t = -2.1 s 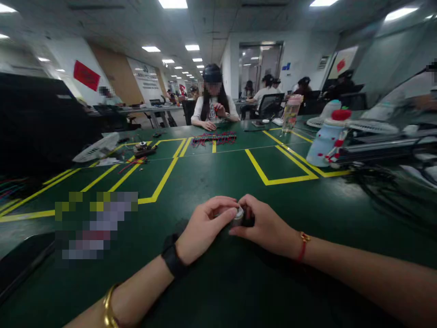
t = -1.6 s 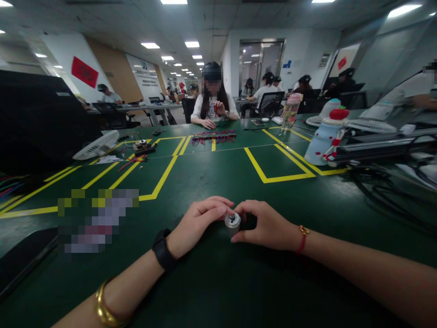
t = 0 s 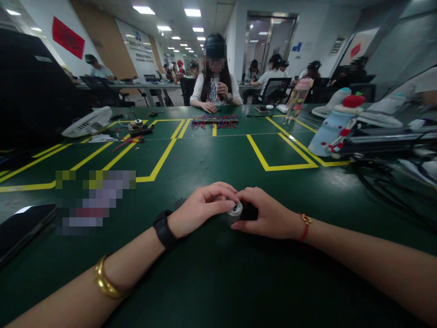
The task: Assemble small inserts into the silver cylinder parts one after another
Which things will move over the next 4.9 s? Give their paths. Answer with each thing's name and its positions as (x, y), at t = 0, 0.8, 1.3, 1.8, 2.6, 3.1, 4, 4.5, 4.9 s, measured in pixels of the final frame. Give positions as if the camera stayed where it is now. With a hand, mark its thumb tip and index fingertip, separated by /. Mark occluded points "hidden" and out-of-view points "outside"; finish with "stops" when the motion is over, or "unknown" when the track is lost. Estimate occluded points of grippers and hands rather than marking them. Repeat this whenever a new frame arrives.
silver metal cylinder: (235, 212) (235, 211) (235, 211) (241, 209) (312, 177) (340, 165) stops
small metal ring insert: (230, 210) (226, 216) (222, 217) (223, 215) (223, 215) (279, 188) (345, 155) hidden hidden
left hand: (234, 204)/(240, 205) (225, 216)/(226, 215) (223, 218)/(224, 216) (213, 205)/(217, 200) (184, 188)/(189, 185) stops
right hand: (235, 229)/(232, 207) (238, 227)/(234, 208) (236, 228)/(230, 201) (240, 224)/(235, 205) (327, 161)/(348, 143) (222, 219)/(223, 217) (346, 156)/(349, 157) (348, 157)/(350, 154) (335, 165)/(347, 158)

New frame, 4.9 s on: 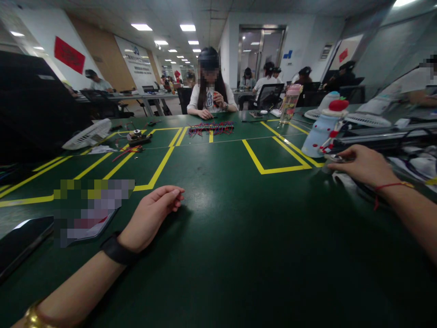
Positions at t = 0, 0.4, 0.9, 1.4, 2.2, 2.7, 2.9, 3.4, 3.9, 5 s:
silver metal cylinder: (330, 166) (243, 200) (230, 214) (231, 212) (259, 189) (312, 172) (332, 165) stops
small metal ring insert: hidden hidden hidden (230, 205) (225, 220) stops
left hand: (180, 191)/(184, 191) (188, 195)/(191, 196) (228, 208)/(235, 205) (228, 198)/(229, 200) (211, 206)/(213, 203) (176, 193)/(180, 195) stops
right hand: (327, 165)/(338, 157) (250, 209)/(247, 191) (233, 230)/(231, 201) (234, 226)/(232, 203) (259, 196)/(258, 178) (318, 162)/(331, 153) (238, 219)/(235, 201) (310, 155)/(311, 155) (339, 157)/(340, 157) (339, 158)/(339, 155)

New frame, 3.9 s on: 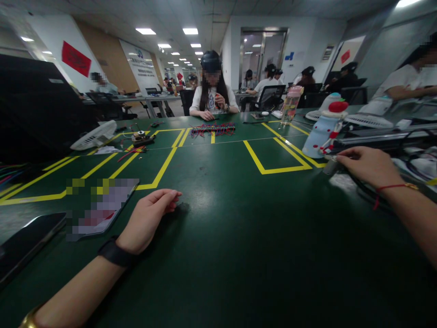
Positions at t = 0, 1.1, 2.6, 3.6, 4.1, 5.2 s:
silver metal cylinder: (332, 166) (332, 166) (239, 210) (309, 179) (334, 168) (334, 168)
small metal ring insert: (227, 218) (227, 218) (227, 218) (227, 218) hidden (339, 156)
left hand: (177, 193)/(181, 194) (177, 193)/(181, 195) (224, 209)/(227, 207) (179, 192)/(178, 189) stops
right hand: (339, 158)/(340, 158) (339, 158)/(339, 156) (242, 221)/(236, 200) (321, 165)/(334, 156) (241, 201)/(240, 202) (340, 157)/(346, 157)

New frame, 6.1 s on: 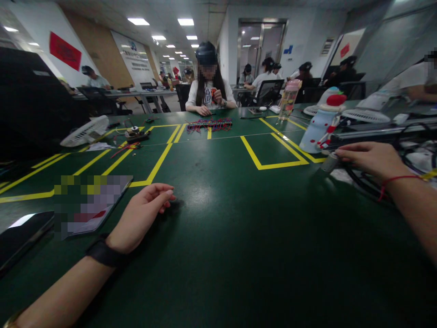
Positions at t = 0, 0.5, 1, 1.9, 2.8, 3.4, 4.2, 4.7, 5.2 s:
silver metal cylinder: (330, 163) (329, 164) (234, 209) (234, 210) (334, 160) (334, 162) stops
small metal ring insert: hidden hidden hidden hidden (226, 217) (285, 183) (340, 153) hidden hidden
left hand: (173, 193)/(174, 189) (173, 192)/(174, 190) (174, 193)/(176, 190) (220, 212)/(222, 210) (168, 189)/(171, 189) (168, 191)/(171, 191) stops
right hand: (335, 153)/(339, 151) (329, 157)/(339, 155) (235, 212)/(233, 201) (238, 222)/(230, 203) (319, 161)/(337, 147) (293, 156)/(293, 156) (345, 153)/(348, 153) (341, 155)/(348, 155) (341, 155)/(348, 155)

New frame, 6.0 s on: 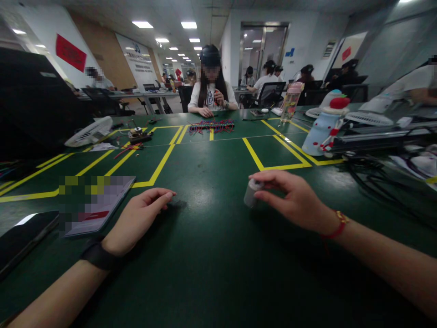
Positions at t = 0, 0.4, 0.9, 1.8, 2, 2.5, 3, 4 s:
silver metal cylinder: (253, 192) (237, 212) (239, 210) (320, 176) (336, 169) stops
small metal ring insert: hidden hidden (228, 196) (229, 221) (229, 221) hidden hidden hidden
left hand: (173, 195)/(176, 195) (198, 198)/(202, 194) (227, 202)/(229, 199) (176, 190)/(179, 191) (179, 191)/(179, 192) (179, 193)/(180, 194) stops
right hand: (263, 195)/(255, 180) (244, 224)/(237, 197) (242, 225)/(235, 197) unknown

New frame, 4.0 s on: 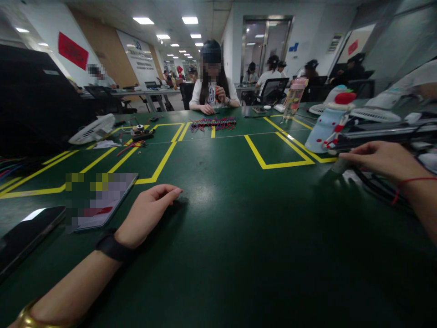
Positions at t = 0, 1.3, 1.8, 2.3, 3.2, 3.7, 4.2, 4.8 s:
silver metal cylinder: (341, 165) (239, 209) (243, 207) (337, 167) stops
small metal ring insert: hidden (234, 191) (232, 217) (231, 218) (334, 149) hidden hidden hidden
left hand: (183, 191)/(183, 193) (230, 196)/(234, 196) (231, 217)/(232, 212) (174, 188)/(177, 191) (179, 191)/(180, 194) stops
right hand: (342, 158)/(352, 158) (241, 221)/(242, 198) (246, 217)/(243, 192) (326, 163)/(339, 157) (333, 151)/(338, 150) (343, 157)/(348, 157) stops

